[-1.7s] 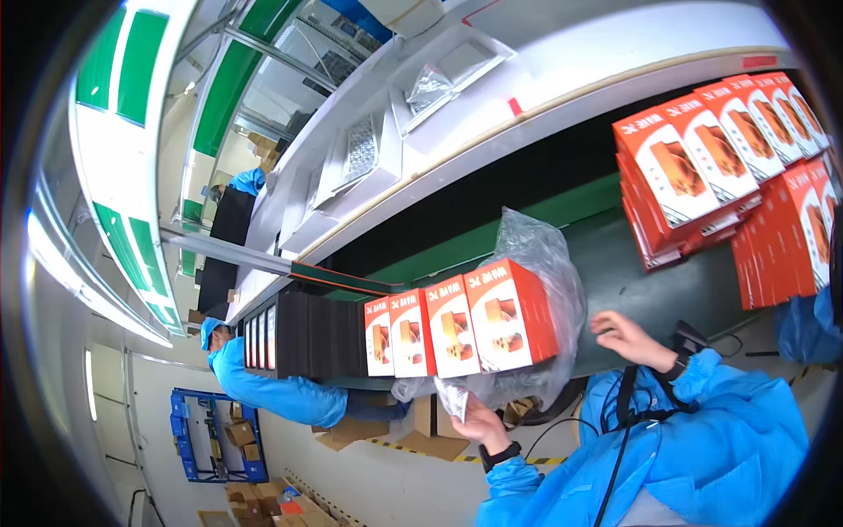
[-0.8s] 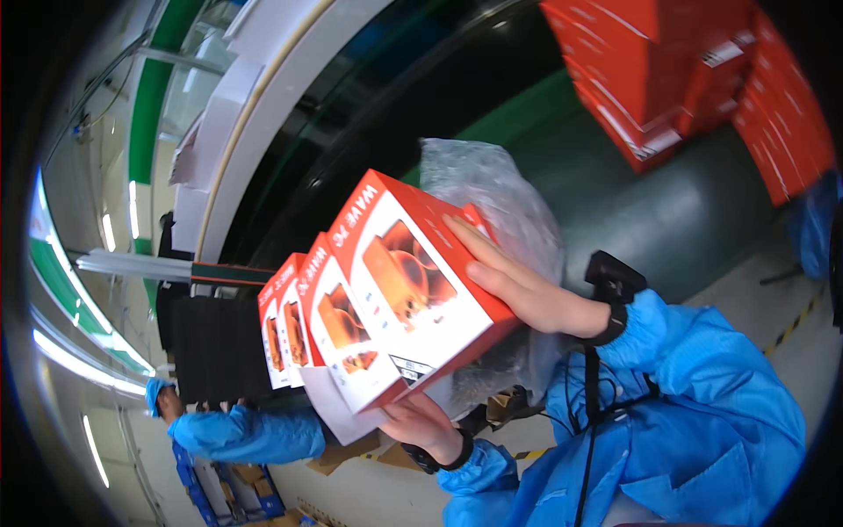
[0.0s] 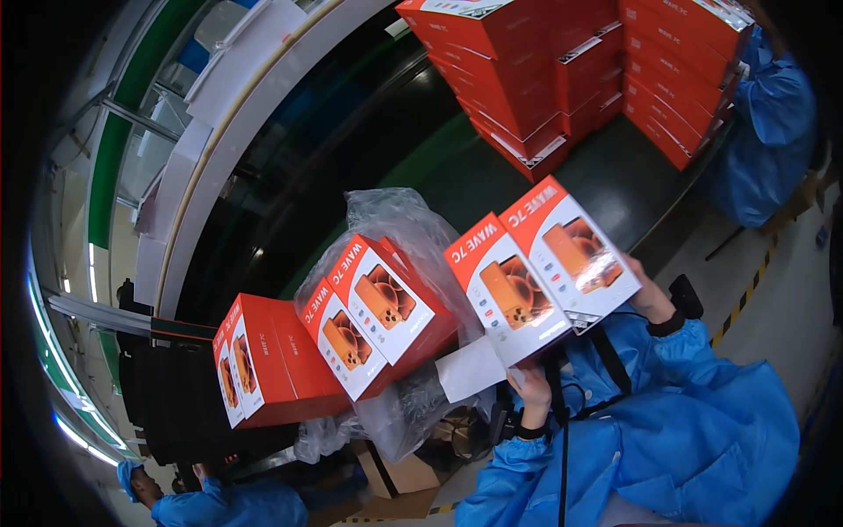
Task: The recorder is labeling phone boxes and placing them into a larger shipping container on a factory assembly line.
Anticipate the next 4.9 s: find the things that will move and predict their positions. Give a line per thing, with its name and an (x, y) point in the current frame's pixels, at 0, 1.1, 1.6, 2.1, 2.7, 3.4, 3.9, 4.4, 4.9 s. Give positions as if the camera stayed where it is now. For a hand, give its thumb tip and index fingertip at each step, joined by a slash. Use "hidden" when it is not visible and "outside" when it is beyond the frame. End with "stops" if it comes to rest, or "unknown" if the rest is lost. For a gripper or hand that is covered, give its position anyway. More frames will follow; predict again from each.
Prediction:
white sticker backing sheet: (472, 369) (476, 385) (467, 421) (446, 429) (448, 426) (467, 431) (531, 366) (594, 266) (605, 248)
red and white phone box: (570, 254) (545, 250) (545, 250) (545, 250) (545, 250) (545, 250) (583, 233) (647, 171) (656, 146)
red and white phone box: (507, 290) (491, 288) (491, 288) (491, 288) (491, 288) (491, 288) (510, 274) (608, 194) (624, 173)
black triangular sticker: hidden (567, 392) (547, 419) (530, 379) (535, 365) (643, 214) stops
left hand: (510, 363)/(502, 337) (516, 427)/(503, 414) (531, 419)/(520, 416) (484, 429)/(475, 424) (489, 426)/(467, 421) (475, 451)/(461, 413) (519, 374)/(527, 346) (621, 249)/(628, 242) (639, 236)/(637, 231)
right hand: (611, 273)/(595, 240) (563, 375)/(563, 354) (537, 414)/(531, 401) (509, 371)/(513, 364) (509, 349)/(515, 347) (530, 346)/(533, 326) (625, 281)/(622, 229) (672, 202)/(677, 183) (685, 196)/(697, 186)

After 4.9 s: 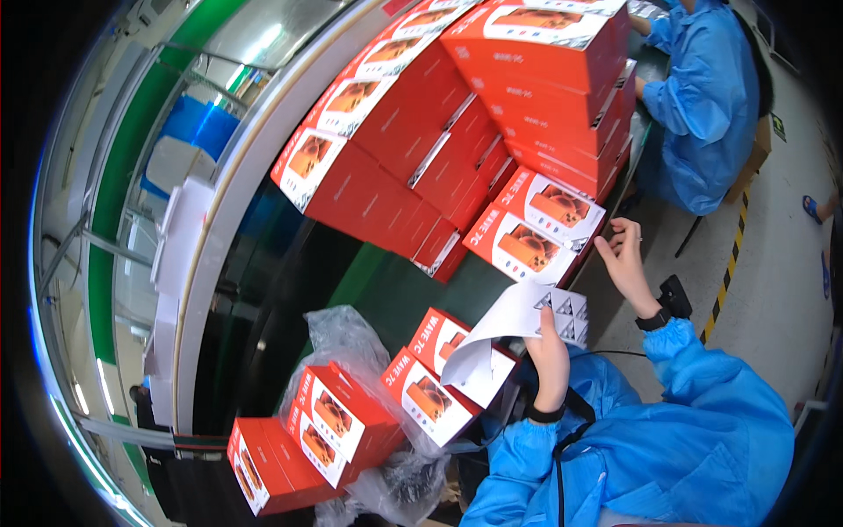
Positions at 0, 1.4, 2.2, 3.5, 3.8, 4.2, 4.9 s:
white sticker backing sheet: (511, 329) (395, 477) (405, 485) (415, 466) (399, 466) (407, 474) (412, 468)
black triangular sticker: hidden (438, 471) (437, 436) hidden hidden (435, 435) (435, 435)
black triangular sticker: hidden hidden hidden (420, 472) (404, 467) (412, 460) (424, 427)
left hand: (542, 310)/(545, 301) (458, 473)/(443, 473) (431, 491)/(421, 489) (436, 490)/(427, 488) (443, 478)/(437, 471) (450, 468)/(451, 466) (441, 469)/(429, 466)
right hand: (599, 241)/(612, 224) (456, 466)/(450, 459) (451, 429)/(455, 425) (436, 459)/(440, 443) (444, 469)/(436, 457) (450, 465)/(443, 453) (463, 429)/(461, 419)

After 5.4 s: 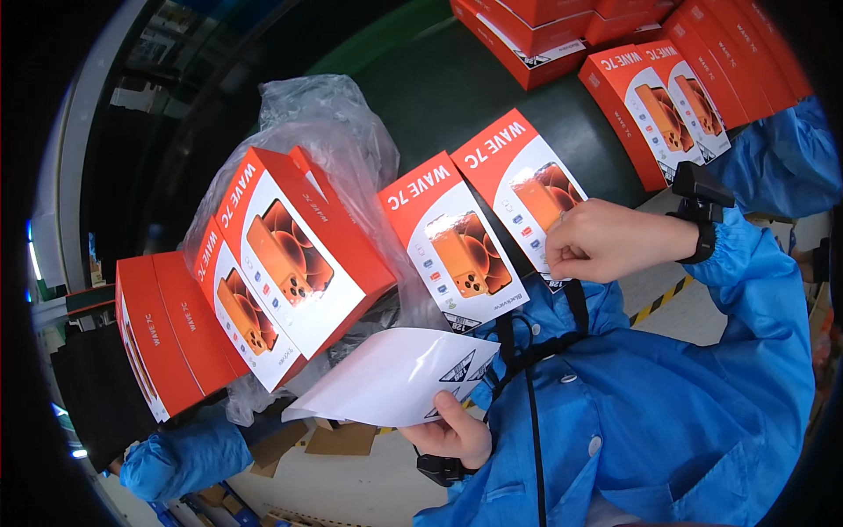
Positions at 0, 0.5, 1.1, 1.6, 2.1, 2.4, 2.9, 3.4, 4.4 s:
white sticker backing sheet: (397, 377) (393, 383) (425, 340) (532, 254) (642, 168) (589, 253) (498, 251) (678, 108) (527, 177)
red and white phone box: (524, 191) (524, 191) (542, 200) (698, 119) (722, 87) (715, 83) stops
red and white phone box: (453, 242) (453, 242) (455, 238) (591, 122) (665, 86) (676, 95) stops
red and white phone box: (290, 250) (290, 250) (290, 250) (290, 250) (290, 250) (290, 250) (283, 253) (526, 195) (565, 180)
red and white phone box: (245, 306) (245, 306) (245, 306) (245, 306) (245, 306) (245, 306) (245, 306) (245, 306) (436, 235)
black triangular sticker: (553, 282) (554, 283) (557, 281) (707, 223) (729, 147) stops
right hand: (562, 273)/(566, 273) (561, 277)/(567, 271) (581, 246)/(586, 200) (742, 196)/(743, 160) (743, 148)/(754, 142) (714, 265)/(678, 240) (605, 288)/(584, 288) (791, 229)/(773, 203) (584, 212)/(590, 216)

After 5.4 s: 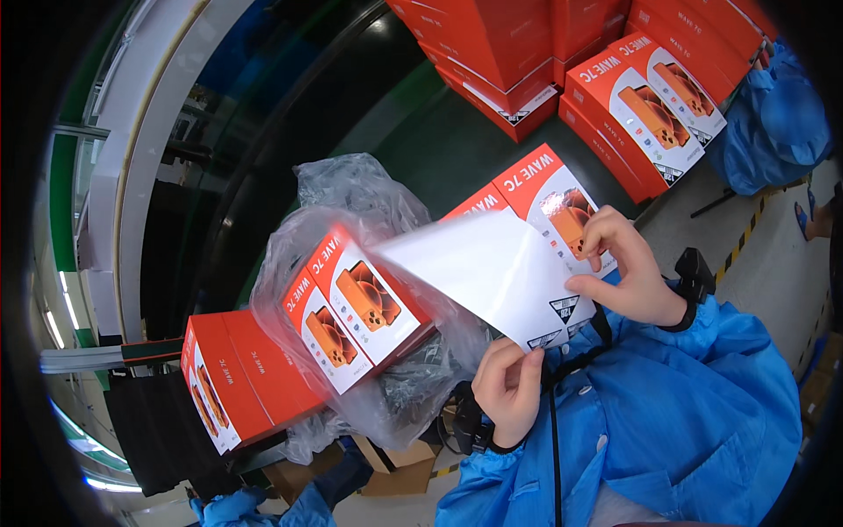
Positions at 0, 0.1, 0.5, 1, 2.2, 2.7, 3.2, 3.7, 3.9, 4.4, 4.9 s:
white sticker backing sheet: (494, 274) (486, 293) (453, 381) (401, 404) (416, 396) (454, 364) (445, 363) (434, 366) (438, 360) (442, 370) (441, 371)
black triangular sticker: (564, 308) (559, 321) (536, 350) (506, 379) (512, 328) stops
black triangular sticker: hidden hidden hidden hidden (429, 386) (497, 368) (501, 366) (521, 355) (531, 359) (571, 289) (571, 290)
left hand: (536, 348)/(528, 345) (529, 354)/(519, 352) (526, 367)/(519, 364) (480, 374)/(465, 365) (447, 390)/(422, 387) (507, 378)/(477, 367) (505, 371)/(487, 366) (523, 365)/(508, 358) (503, 368)/(501, 361) (471, 379)/(449, 372) (471, 379)/(446, 373)
right hand: (575, 278)/(583, 255) (571, 331)/(573, 315) (551, 368)/(544, 354) (526, 382)/(530, 368) (528, 321)/(535, 317) (516, 361)/(516, 340) (521, 365)/(511, 352) (536, 355)/(532, 342) (547, 352)/(549, 340) (584, 280)/(589, 279) (586, 281)/(592, 278)

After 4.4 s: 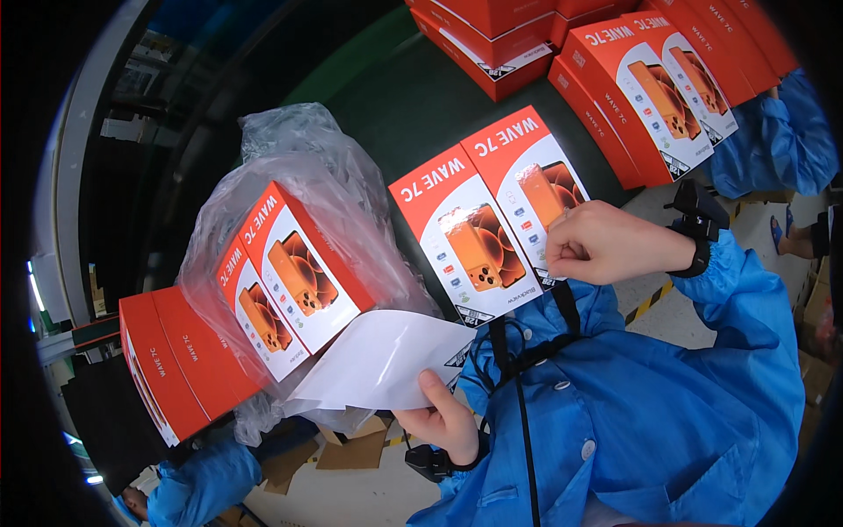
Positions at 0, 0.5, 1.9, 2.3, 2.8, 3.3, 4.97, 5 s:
white sticker backing sheet: (389, 362) (388, 364) (384, 371) (422, 324) (491, 337) (631, 133) (345, 412) (354, 413)
red and white phone box: (529, 184) (529, 184) (529, 184) (537, 196) (705, 135) (710, 55) stops
red and white phone box: (465, 235) (465, 235) (465, 235) (460, 228) (565, 183) (649, 50) (666, 72) (666, 72)
left hand: (423, 375)/(398, 364) (423, 375)/(394, 365) (414, 385)/(384, 374) (432, 316)/(437, 287) (505, 352)/(516, 311) (664, 142)/(664, 144) (401, 432)/(369, 405) (407, 437)/(374, 409)
right hand: (562, 269)/(567, 269) (564, 270)/(571, 268) (553, 264)/(564, 244) (562, 260)/(583, 188) (752, 220)/(771, 179) (746, 123)/(754, 103) (470, 377)/(456, 341) (459, 401)/(446, 369)

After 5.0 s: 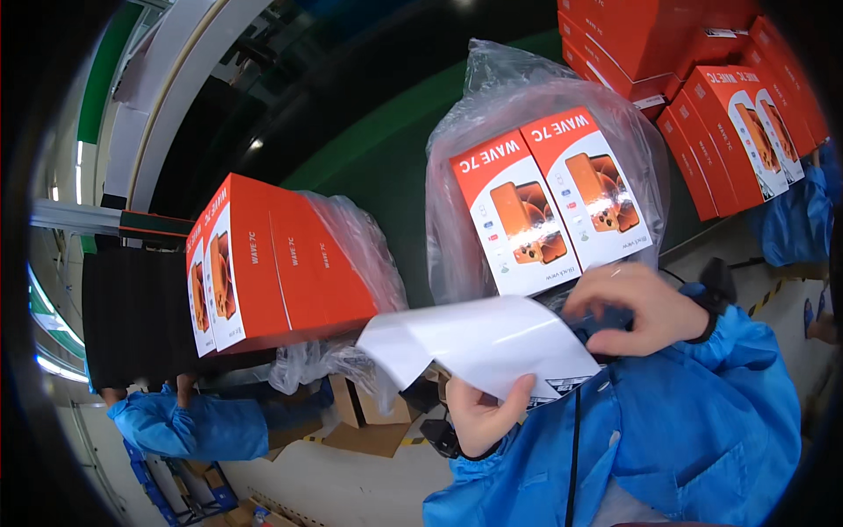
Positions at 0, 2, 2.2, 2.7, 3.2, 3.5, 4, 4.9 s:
white sticker backing sheet: (481, 345) (428, 348) (436, 348) (452, 352) (479, 331) (480, 363) (506, 359) (471, 351)
black triangular sticker: hidden hidden hidden hidden hidden (546, 354) (562, 320) (585, 266)
left hand: (527, 377)/(504, 343) (449, 364)/(450, 349) (450, 362)/(451, 348) (473, 379)/(465, 362) (517, 367)/(503, 358) (534, 360)/(526, 349) (560, 366)/(539, 328) (475, 368)/(441, 341)
right hand: (590, 339)/(580, 312) (524, 286)/(531, 285) (524, 288)/(531, 284) (522, 353)/(530, 324) (560, 358)/(536, 343) (577, 349)/(559, 335) (591, 353)/(593, 343) (599, 263)/(603, 258)

